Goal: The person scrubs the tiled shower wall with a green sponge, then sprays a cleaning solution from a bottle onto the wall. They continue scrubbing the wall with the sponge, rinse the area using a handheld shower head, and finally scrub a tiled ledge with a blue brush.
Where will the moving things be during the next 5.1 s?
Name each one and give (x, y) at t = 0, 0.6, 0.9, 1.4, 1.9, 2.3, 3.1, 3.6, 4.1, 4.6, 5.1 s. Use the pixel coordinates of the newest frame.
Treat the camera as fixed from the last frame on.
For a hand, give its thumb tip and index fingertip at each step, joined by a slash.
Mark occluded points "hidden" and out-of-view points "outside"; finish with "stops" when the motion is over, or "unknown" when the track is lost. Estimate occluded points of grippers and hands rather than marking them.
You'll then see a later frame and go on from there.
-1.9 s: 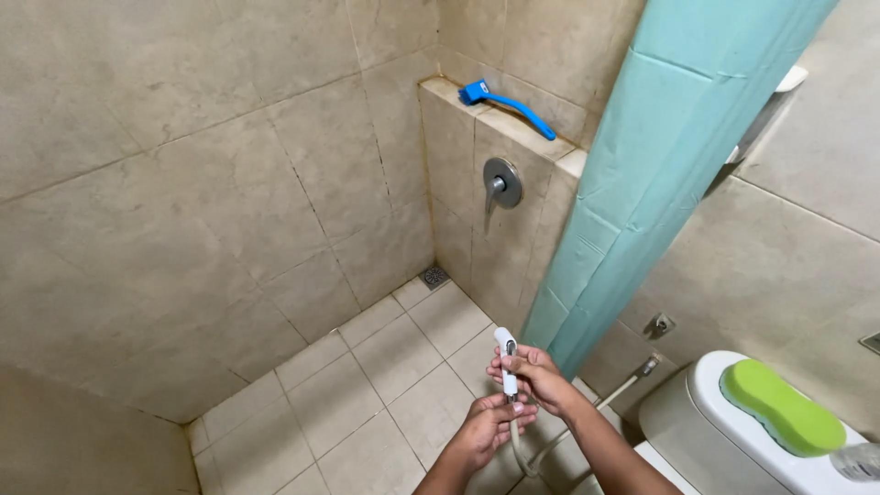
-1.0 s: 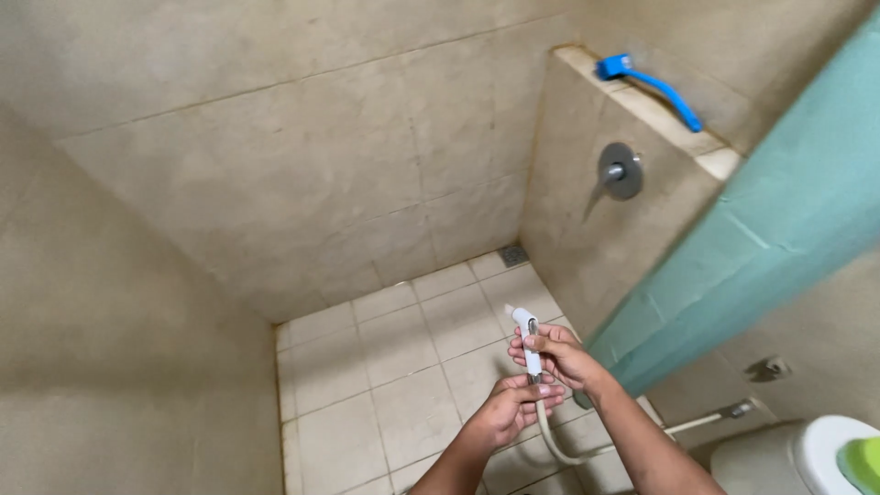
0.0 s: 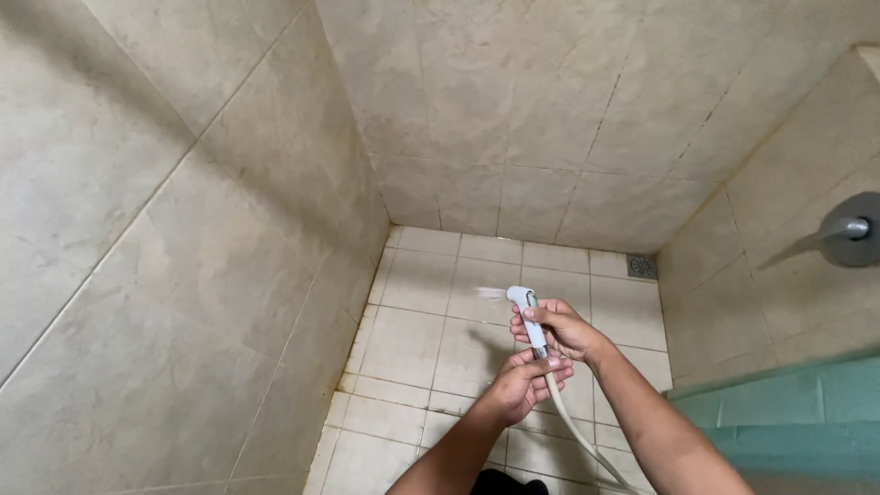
white handheld sprayer with hose: (531, 318) (617, 331) (681, 364) (786, 422) (818, 442) (814, 421) (769, 374) (686, 335) (595, 315) (594, 316) (670, 349)
left hand: (554, 361)/(559, 355) (626, 380)/(634, 380) (686, 415)/(692, 417) (766, 472)/(772, 479) (796, 492)/outside (787, 465)/(793, 471) (748, 422)/(754, 426) (685, 387)/(693, 388) (611, 365)/(618, 359) (612, 364)/(619, 361) (679, 407)/(685, 402)
right hand: (528, 309)/(516, 312) (618, 321)/(603, 321) (685, 354)/(667, 350) (793, 416)/(769, 405) (829, 432)/(803, 421) (825, 414)/(802, 398) (776, 370)/(756, 356) (693, 330)/(672, 321) (596, 312)/(580, 306) (591, 316)/(577, 310) (674, 348)/(654, 337)

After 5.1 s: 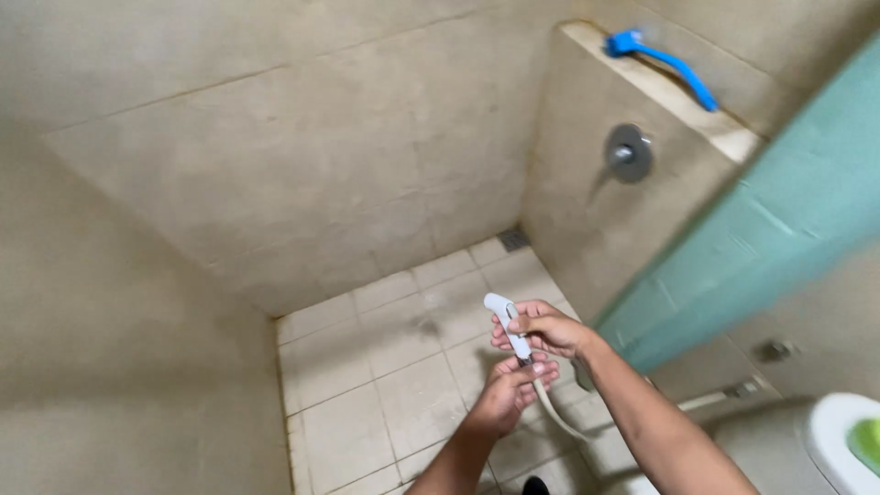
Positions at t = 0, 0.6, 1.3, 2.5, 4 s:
white handheld sprayer with hose: (510, 325) (592, 328) (629, 339) (815, 310) outside
left hand: (539, 367)/(543, 359) (605, 376)/(611, 369) (631, 388)/(640, 383) (794, 368)/(802, 360) (879, 358)/outside
right hand: (509, 324)/(495, 321) (591, 330)/(575, 318) (621, 343)/(611, 330) (799, 312)/(790, 293) outside

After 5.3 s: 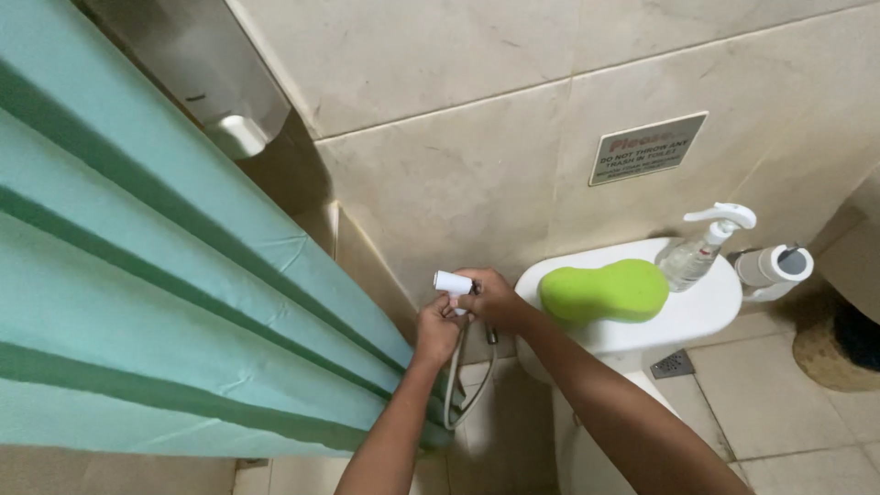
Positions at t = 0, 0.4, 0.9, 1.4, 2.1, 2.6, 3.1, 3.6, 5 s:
white handheld sprayer with hose: (455, 290) (449, 275) (456, 278) (459, 283) (464, 330) stops
left hand: (469, 316)/(467, 299) (462, 298)/(460, 281) (458, 300)/(448, 284) (448, 312)/(444, 295) (487, 354)/(463, 279) (496, 398)/(468, 308) outside/(431, 433) outside outside
right hand: (454, 303)/(444, 293) (448, 288)/(438, 276) (454, 288)/(445, 279) (455, 299)/(450, 278) (557, 358)/(569, 287) (574, 392)/(588, 305) (548, 486)/(542, 385) outside outside

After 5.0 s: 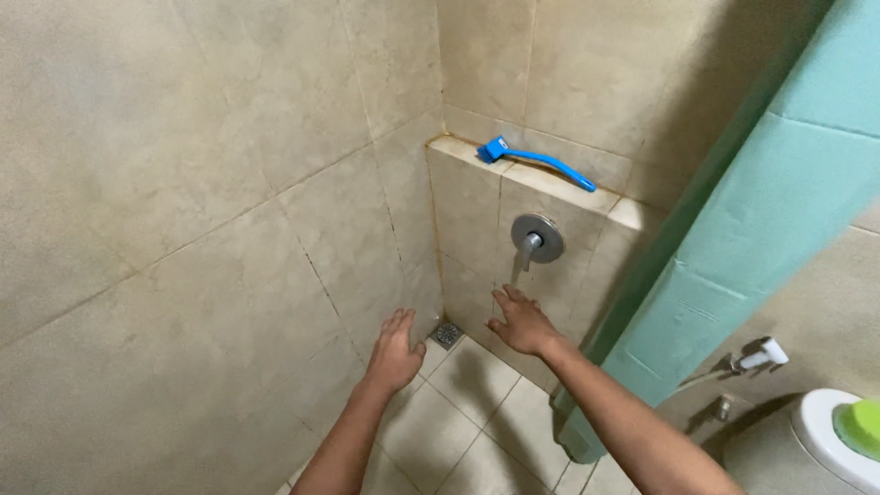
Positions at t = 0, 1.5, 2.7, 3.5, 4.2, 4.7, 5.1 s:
blue long-handled scrub brush: (538, 158) (538, 158) (534, 166) (517, 173) (444, 207) (324, 272) (228, 352)
left hand: (420, 343)/(407, 306) (516, 186)/(524, 160) (523, 175)/(532, 164) (507, 180)/(515, 166) (434, 215)/(438, 197) (317, 281)/(314, 261) (221, 366)/(215, 342)
right hand: (489, 322)/(497, 290) (557, 189)/(577, 176) (570, 185)/(571, 176) (556, 189)/(552, 175) (489, 218)/(483, 199) (373, 261)/(363, 247) (285, 326)/(271, 313)

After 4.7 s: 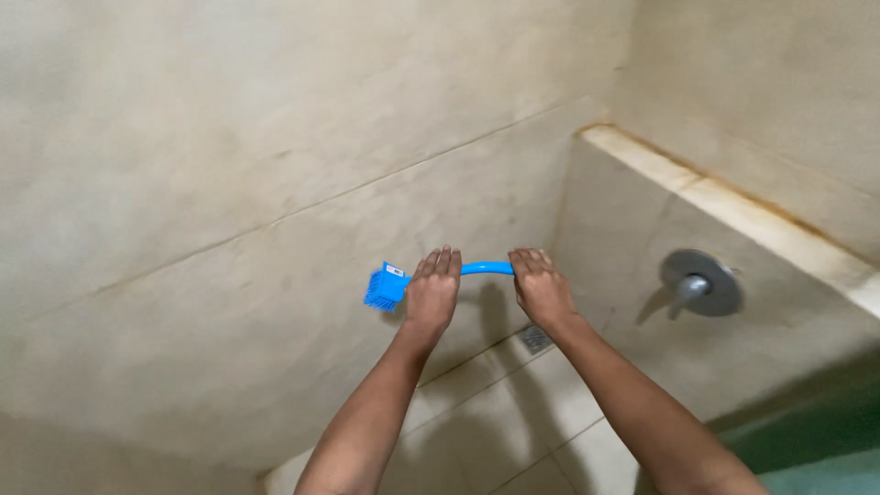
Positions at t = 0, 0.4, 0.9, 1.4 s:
blue long-handled scrub brush: (462, 269) (348, 334) (275, 414) (295, 446)
left hand: (449, 276)/(452, 251) (336, 345)/(335, 318) (262, 430)/(257, 401) (280, 459)/(285, 425)
right hand: (521, 273)/(513, 252) (409, 322)/(398, 304) (340, 382)/(321, 363) (360, 443)/(358, 438)

